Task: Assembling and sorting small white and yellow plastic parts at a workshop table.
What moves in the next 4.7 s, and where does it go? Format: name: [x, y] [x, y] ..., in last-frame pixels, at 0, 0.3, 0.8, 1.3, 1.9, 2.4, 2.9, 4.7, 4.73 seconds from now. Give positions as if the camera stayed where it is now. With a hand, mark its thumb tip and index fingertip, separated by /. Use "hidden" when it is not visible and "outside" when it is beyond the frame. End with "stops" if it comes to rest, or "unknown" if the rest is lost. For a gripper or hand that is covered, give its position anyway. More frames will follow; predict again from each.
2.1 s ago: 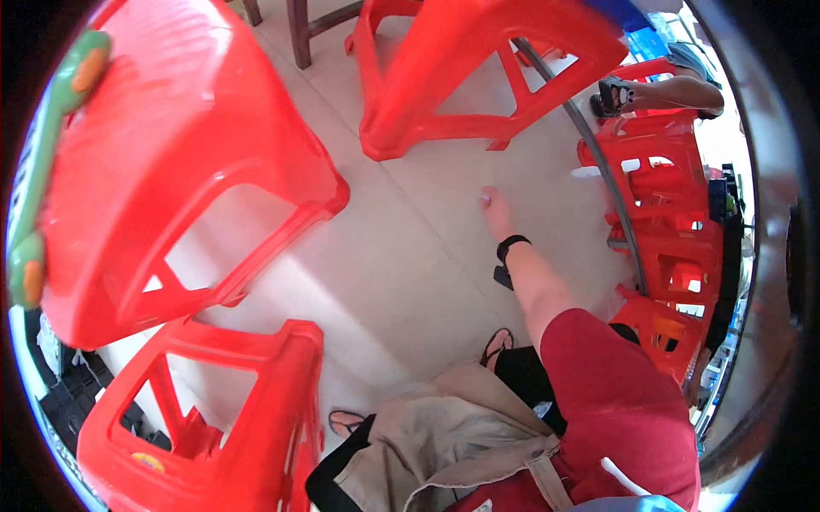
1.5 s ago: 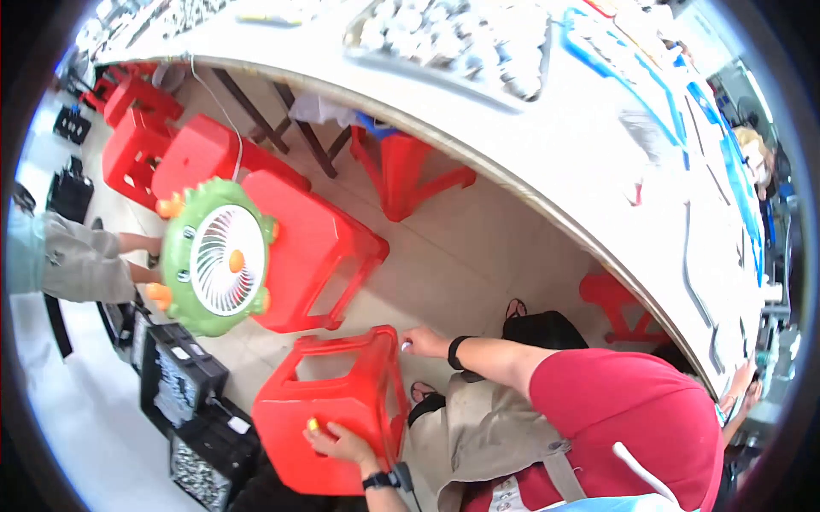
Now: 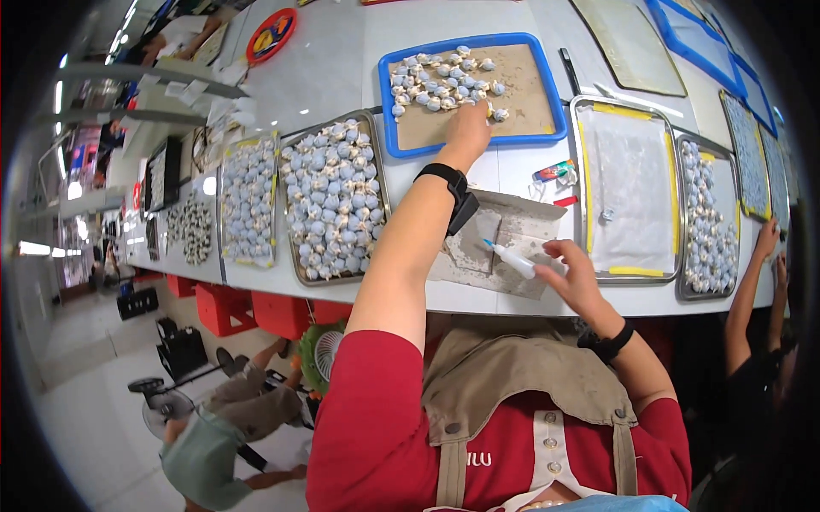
small pale blue plastic cap piece: [607, 215] [607, 215] [607, 215] [607, 215] [607, 215] [607, 215] [607, 215] [604, 319] [605, 321]
small white figurine head: [487, 119] [488, 153] [524, 283] [564, 312] [559, 315] [552, 318] [552, 314] [596, 302] [598, 304]
white glue bottle with blue nozzle: [519, 262] [520, 266] [620, 301] [655, 348] [646, 353] [644, 350] [641, 337] [522, 256] [522, 256]
left hand: [490, 127]/[481, 111] [484, 151]/[484, 139] [526, 300]/[535, 264] [568, 330]/[567, 291] [564, 336]/[562, 295] [557, 335]/[555, 295] [555, 329]/[554, 290] [595, 325]/[593, 278] [599, 326]/[597, 279]
right hand: [544, 270]/[552, 249] [518, 278]/[530, 260] [616, 304]/[626, 280] [649, 341]/[665, 323] [636, 342]/[657, 327] [638, 336]/[655, 325] [634, 326]/[650, 316] [607, 328]/[616, 317] [607, 329]/[617, 319]

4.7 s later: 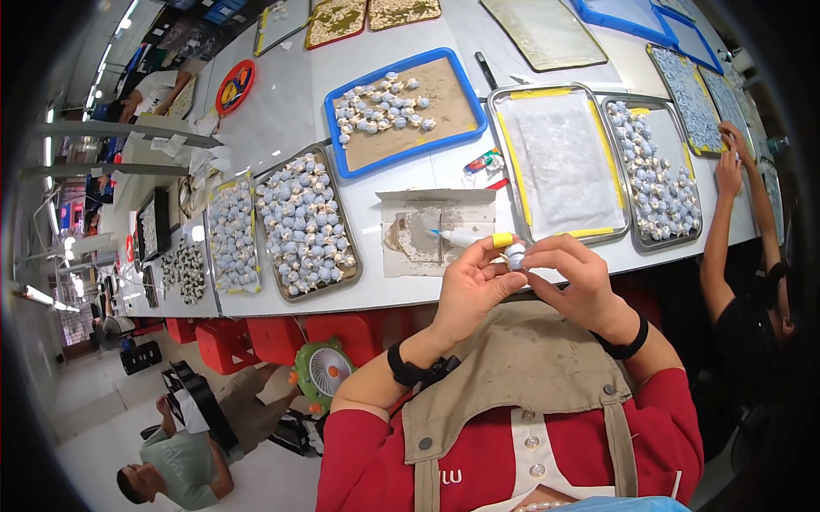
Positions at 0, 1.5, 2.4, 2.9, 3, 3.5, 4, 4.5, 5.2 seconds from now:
small pale blue plastic cap piece: [516, 261] [533, 312] [487, 280] [352, 251] [325, 268] [334, 279] hidden hidden hidden
small white figurine head: [515, 252] [536, 304] [486, 276] [350, 248] [323, 266] [334, 276] hidden hidden hidden
left hand: [521, 272]/[514, 233] [542, 333]/[544, 285] [485, 289]/[495, 263] [358, 252]/[353, 243] [329, 267]/[322, 261] [343, 281]/[327, 273] [353, 278]/[329, 269] [316, 295]/[319, 290] [322, 288]/[324, 285]
right hand: [533, 274]/[532, 260] [535, 337]/[515, 282] [486, 289]/[476, 267] [493, 241]/[487, 235] [506, 237]/[502, 237] [529, 273]/[527, 271] [589, 317]/[588, 317] [539, 315]/[537, 316] [541, 386]/[542, 389]

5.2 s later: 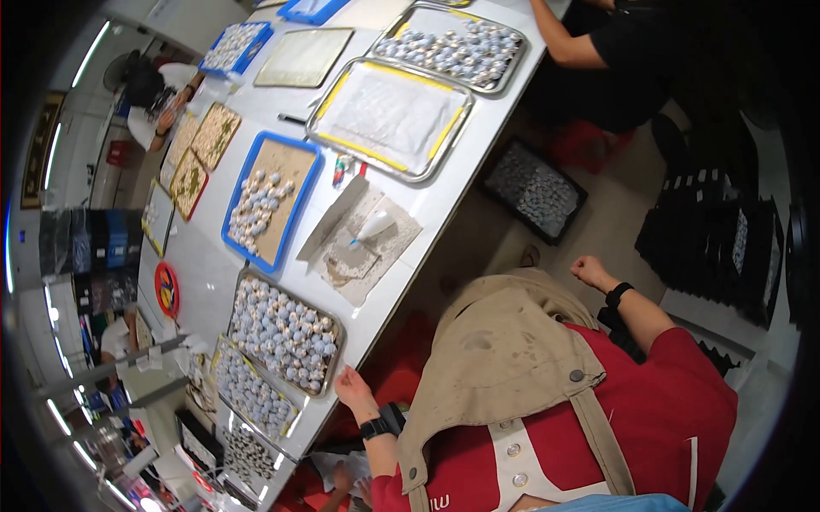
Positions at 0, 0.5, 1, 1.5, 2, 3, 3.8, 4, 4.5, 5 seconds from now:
pale blue and white round figurine head: hidden hidden hidden hidden hidden hidden [571, 198] [571, 198] [554, 190] [520, 153]
left hand: [341, 373]/[341, 370] [487, 285]/[484, 279] [540, 213]/[532, 208] [563, 240]/[553, 240] [551, 227]/[541, 222] [550, 232]/[546, 220] [551, 222]/[550, 214] [559, 223]/[560, 215] [536, 207]/[536, 199] [513, 201]/[511, 197]
right hand: [570, 270]/[575, 271] [621, 294]/[621, 296] [615, 262]/[615, 262] [597, 210]/[597, 208] [557, 205]/[545, 199] [545, 187]/[534, 185] [578, 201]/[571, 201] [578, 203]/[572, 202] [557, 193]/[551, 192] [522, 155]/[517, 152]

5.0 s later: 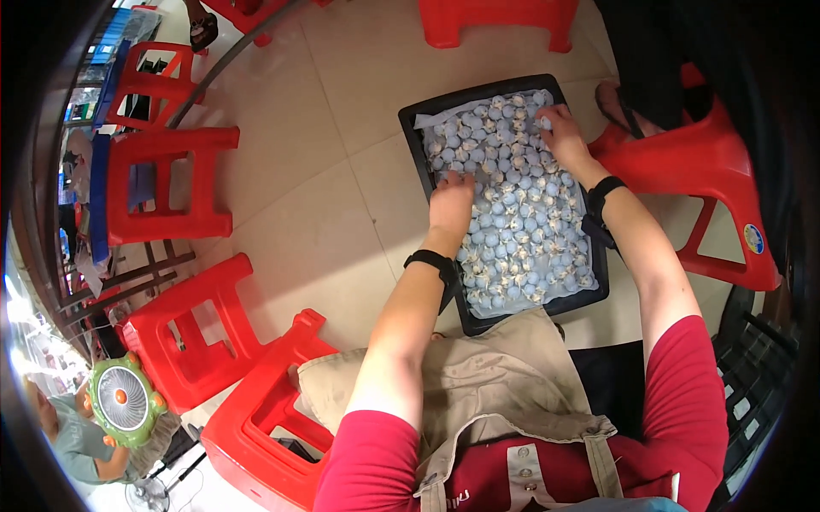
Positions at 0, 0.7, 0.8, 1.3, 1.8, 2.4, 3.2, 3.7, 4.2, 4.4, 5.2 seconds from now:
pale blue and white round figurine head: [545, 123] [528, 140] hidden hidden hidden hidden hidden hidden hidden hidden hidden
left hand: [463, 194]/[466, 183] [490, 204]/[482, 183] [494, 217]/[492, 189] [488, 220]/[482, 193] [522, 285]/[536, 267] [520, 308]/[519, 298] [519, 274]/[522, 250] [498, 207]/[488, 179] [455, 142]/[442, 127] [445, 145]/[443, 133] [481, 195]/[469, 161]
right hand: [547, 130]/[541, 117] [528, 148]/[522, 125] [525, 167]/[520, 143] [530, 233]/[524, 222] [563, 273]/[563, 251] [576, 257]/[574, 248] [559, 270]/[536, 255] [541, 243]/[534, 230] [551, 148]/[548, 130] [560, 147]/[555, 132] [516, 206]/[513, 171]

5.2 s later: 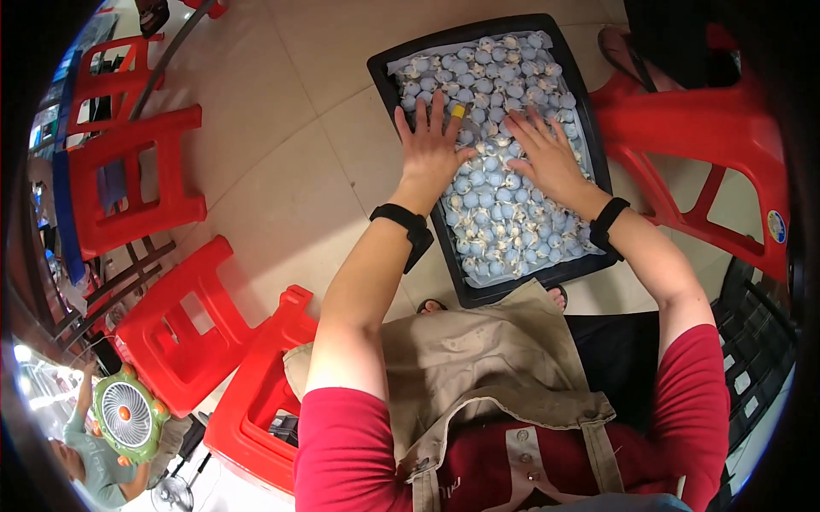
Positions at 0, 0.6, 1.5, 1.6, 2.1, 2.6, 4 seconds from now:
left hand: [474, 148]/[459, 110] [466, 224]/[461, 196] [476, 213]/[464, 171] [476, 209]/[464, 165] [495, 193]/[484, 144] [474, 180]/[469, 158] [511, 141]/[497, 99]
right hand: [516, 161]/[511, 120] [532, 232]/[519, 205] [505, 184]/[490, 173] [505, 190]/[490, 180] [502, 161]/[490, 137] [535, 126]/[533, 115] [524, 135]/[520, 100]

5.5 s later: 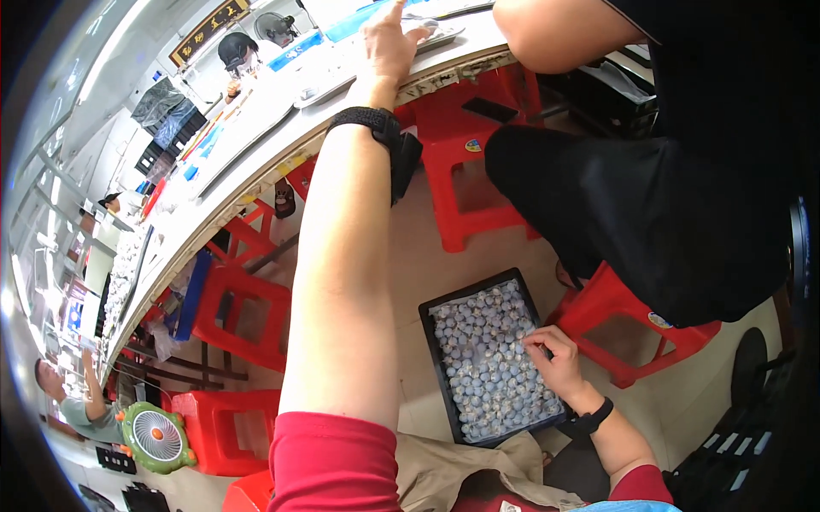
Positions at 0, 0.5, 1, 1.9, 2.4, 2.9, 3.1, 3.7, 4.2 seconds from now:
left hand: [425, 27]/[407, 4] [448, 279]/[456, 268] [483, 384]/[476, 367] [464, 357]/[465, 347] [464, 361]/[469, 350] [470, 386]/[469, 362] [423, 447]/[427, 428] outside outside
right hand: [532, 346]/[529, 342] [532, 338]/[531, 336] [509, 357]/[509, 345] [507, 328]/[503, 317] [487, 352]/[475, 342] [557, 406]/[553, 393] [591, 460]/[589, 446] [539, 508]/[547, 498] [671, 498]/[668, 502]

